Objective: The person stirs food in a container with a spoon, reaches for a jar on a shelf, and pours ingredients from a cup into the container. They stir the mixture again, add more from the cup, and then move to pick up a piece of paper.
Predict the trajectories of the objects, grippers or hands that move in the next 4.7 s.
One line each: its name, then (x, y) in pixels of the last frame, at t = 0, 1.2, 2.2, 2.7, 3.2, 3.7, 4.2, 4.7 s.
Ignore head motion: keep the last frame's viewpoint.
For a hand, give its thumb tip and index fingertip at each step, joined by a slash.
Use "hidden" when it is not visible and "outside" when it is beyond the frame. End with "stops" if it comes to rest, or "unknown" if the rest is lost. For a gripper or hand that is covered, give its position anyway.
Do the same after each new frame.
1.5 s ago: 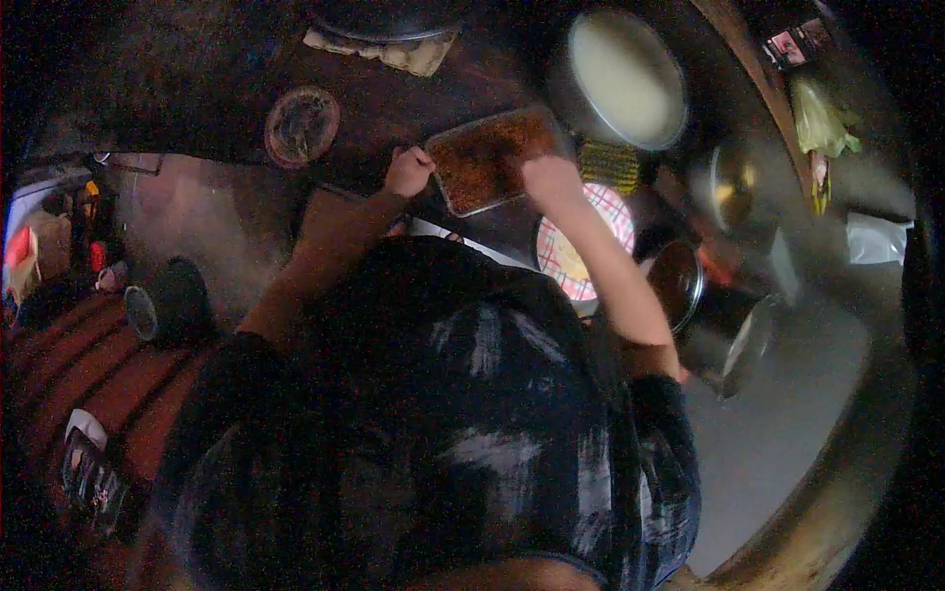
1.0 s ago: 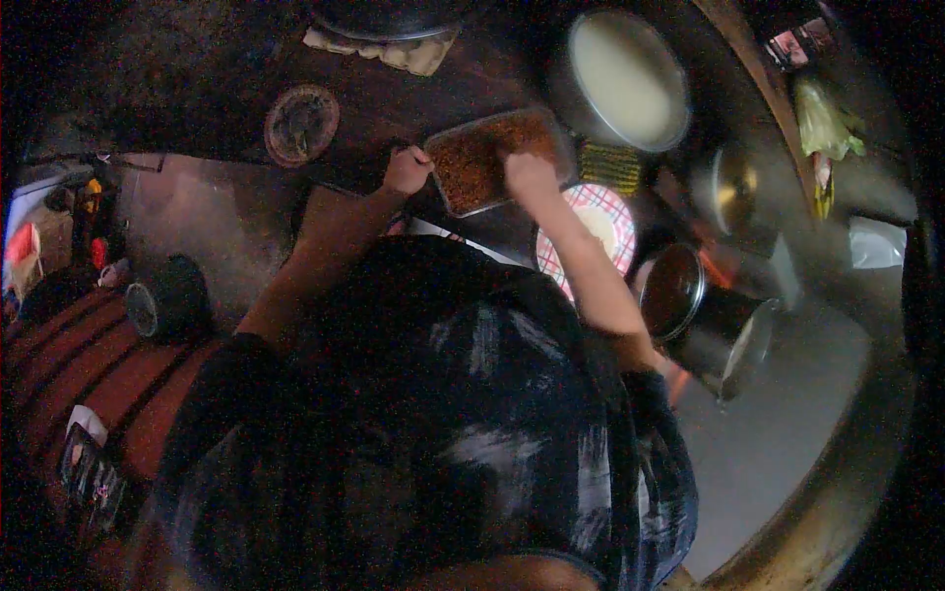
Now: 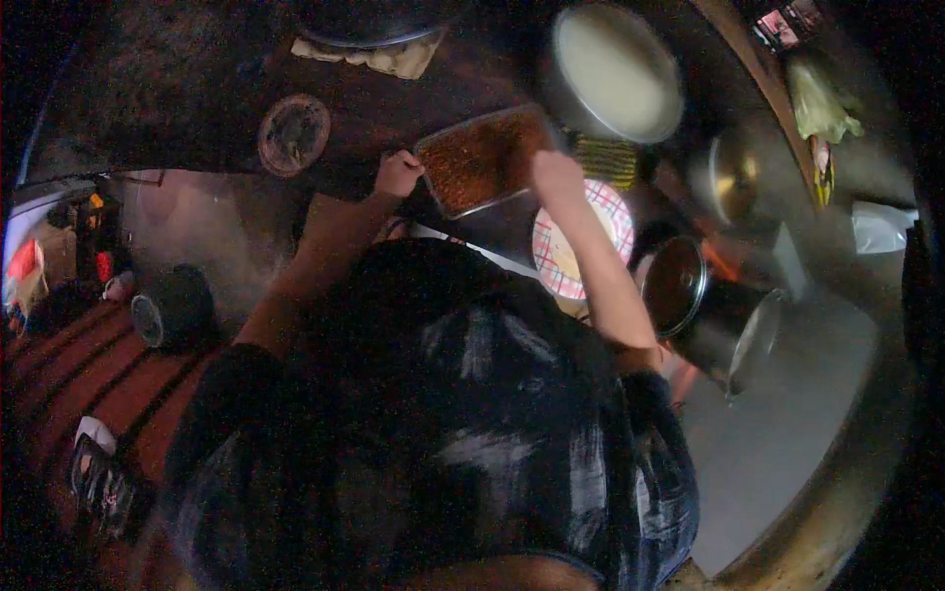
rectangular glass dish of brown food: (483, 160) (474, 166) (467, 167) (464, 167) (473, 170) (466, 173) stops
metal spoon: (524, 145) (520, 155) (516, 152) (514, 154) (526, 165) (521, 175) (527, 182) (529, 189)
left hand: (422, 165)/(413, 159) (411, 170)/(405, 170) (406, 175)/(398, 170) (407, 175)/(398, 171) (410, 181)/(401, 178) (403, 184)/(394, 180) stops
right hand: (541, 161)/(541, 166) (536, 170)/(537, 174) (526, 172)/(526, 177) (522, 176)/(523, 180) (535, 186)/(534, 190) (528, 196)/(526, 199) (528, 198)/(528, 199) (537, 203)/(536, 207)

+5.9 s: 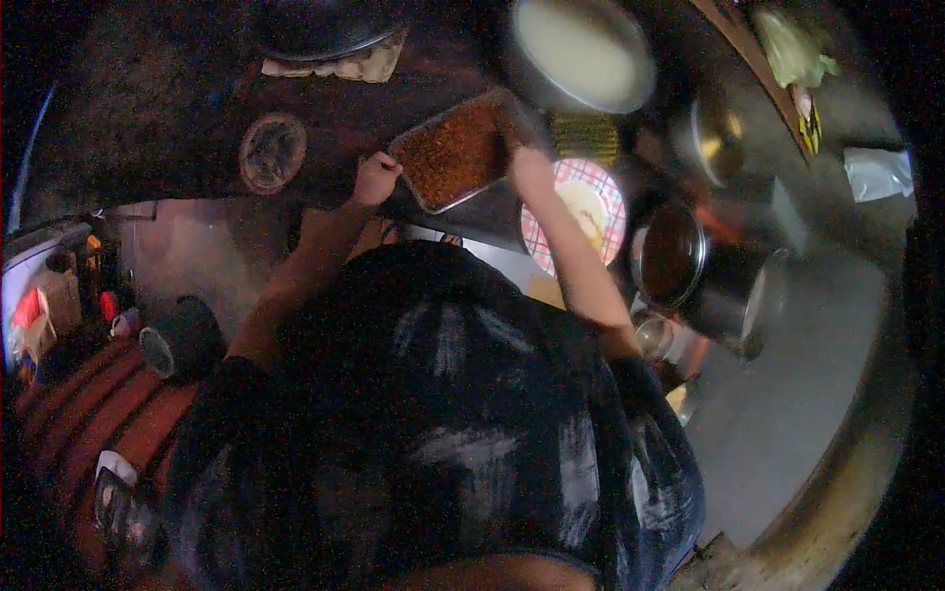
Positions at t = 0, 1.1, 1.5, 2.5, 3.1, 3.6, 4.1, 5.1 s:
right hand: (519, 152)/(520, 156) (535, 145)/(538, 149) (529, 145)/(532, 146) (538, 144)/(540, 147) (517, 153)/(507, 149) (524, 158)/(511, 150) (512, 155)/(512, 156) (519, 165)/(520, 170)

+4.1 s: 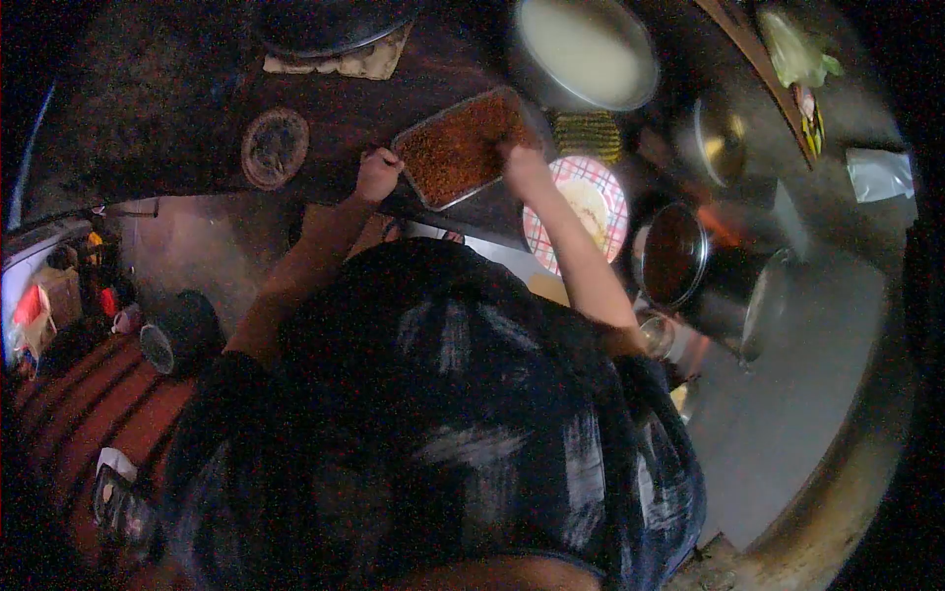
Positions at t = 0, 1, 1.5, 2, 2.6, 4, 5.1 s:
metal spoon: (498, 140) (501, 152) (509, 162) (523, 173) (519, 167) (520, 172) (508, 154)
left hand: (400, 161)/(392, 158) (399, 161)/(390, 159) (395, 167)/(387, 165) (394, 168)/(387, 168) (392, 171)/(384, 170) stops
right hand: (510, 155)/(510, 155) (517, 165)/(518, 169) (517, 174)/(517, 179) (529, 184)/(528, 185) (522, 180)/(520, 185) (522, 186)/(523, 193) (512, 171)/(515, 175)

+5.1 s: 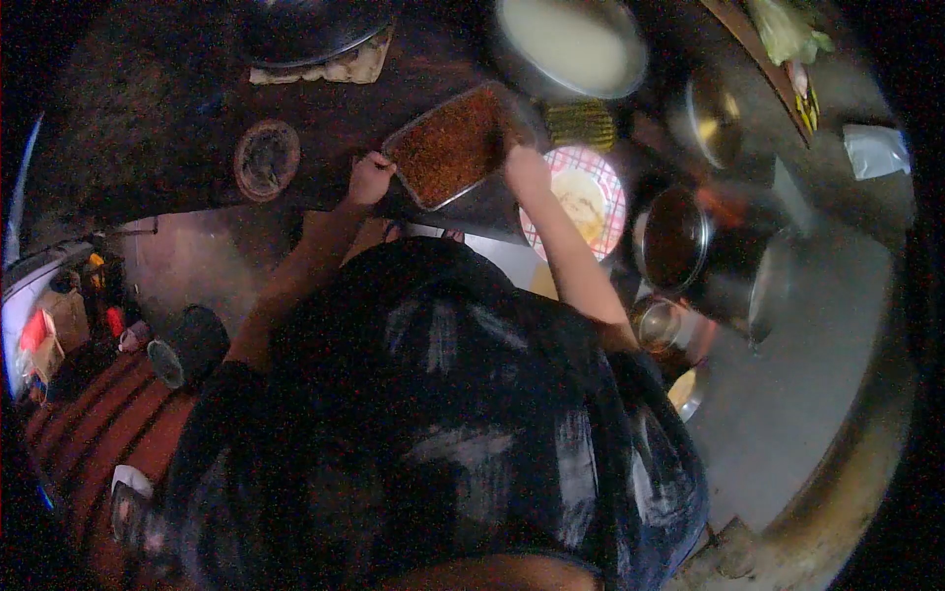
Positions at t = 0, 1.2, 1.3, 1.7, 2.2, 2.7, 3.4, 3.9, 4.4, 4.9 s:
rectangular glass dish of brown food: (453, 146) (453, 147) (453, 147) (452, 148) (452, 147) (452, 149) (453, 149) (452, 148) (439, 141) (441, 126)
metal spoon: (508, 137) (519, 147) (523, 146) (514, 155) (510, 147) (517, 154) (511, 145) (514, 126) (500, 122) (495, 139)
left hand: (393, 162)/(382, 161) (390, 164)/(383, 163) (389, 163)/(383, 162) (390, 166)/(383, 167) (390, 163)/(382, 162) (387, 165)/(379, 166) (390, 167)/(382, 165) (405, 179)/(399, 178) (364, 136)/(363, 131) (369, 127)/(365, 126)
right hand: (513, 154)/(516, 158) (524, 164)/(527, 167) (529, 162)/(532, 165) (519, 169)/(516, 169) (513, 166)/(518, 166) (523, 168)/(524, 172) (519, 160)/(521, 163) (524, 148)/(526, 145) (546, 146)/(543, 138) (518, 149)/(510, 143)

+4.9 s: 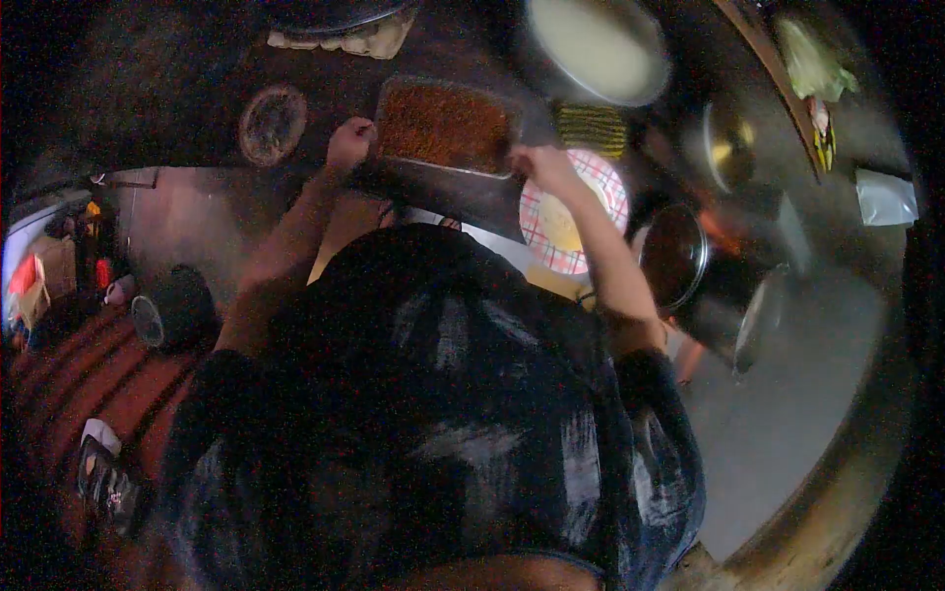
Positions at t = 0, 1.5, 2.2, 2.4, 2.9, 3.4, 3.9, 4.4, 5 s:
rectangular glass dish of brown food: (446, 127) (454, 117) (469, 110) (462, 114) (462, 113) (466, 110) (470, 108) (474, 103) (478, 100)
metal spoon: (499, 148) (495, 131) (490, 111) (469, 128) (451, 123) (453, 114) (477, 120) (478, 110) (470, 104)
left hand: (372, 124)/(368, 122) (377, 119)/(379, 113) (393, 115)/(394, 109) (382, 122)/(383, 113) (387, 123)/(386, 118) (387, 116)/(390, 109) (395, 114)/(397, 107) (400, 110)/(400, 105) (403, 106)/(403, 100)
right hand: (521, 160)/(515, 152) (523, 142)/(526, 143) (517, 134)/(520, 131) (491, 144)/(494, 142) (478, 141)/(483, 137) (488, 129)/(492, 127) (497, 133)/(501, 127) (500, 128)/(505, 124) (496, 118)/(498, 120)

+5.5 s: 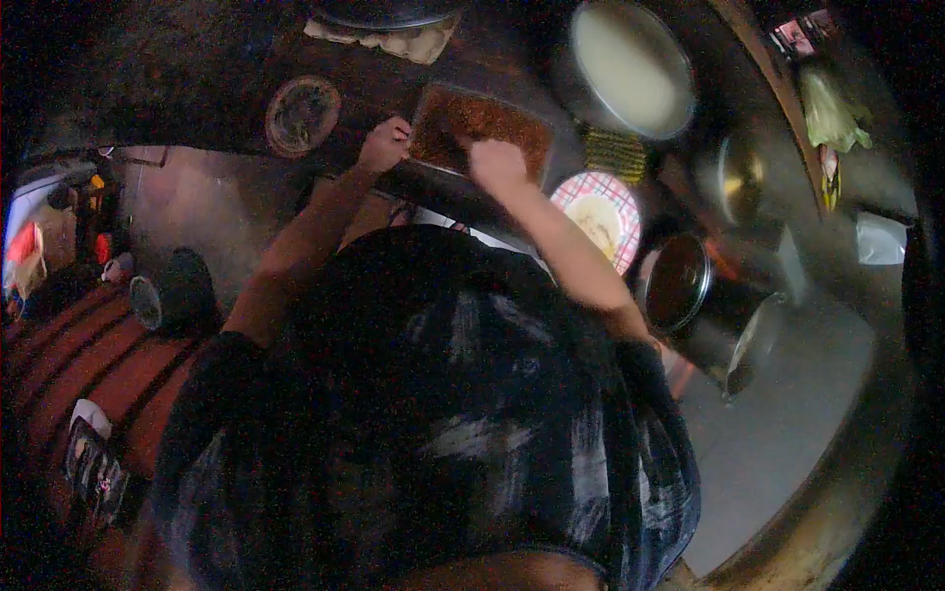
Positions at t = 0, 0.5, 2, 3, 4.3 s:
metal spoon: (456, 139) (452, 125) (499, 133) (515, 144) (532, 161)
right hand: (478, 152)/(479, 154) (472, 132)/(474, 139) (508, 149)/(504, 139) (518, 159)/(516, 153) (538, 169)/(537, 164)

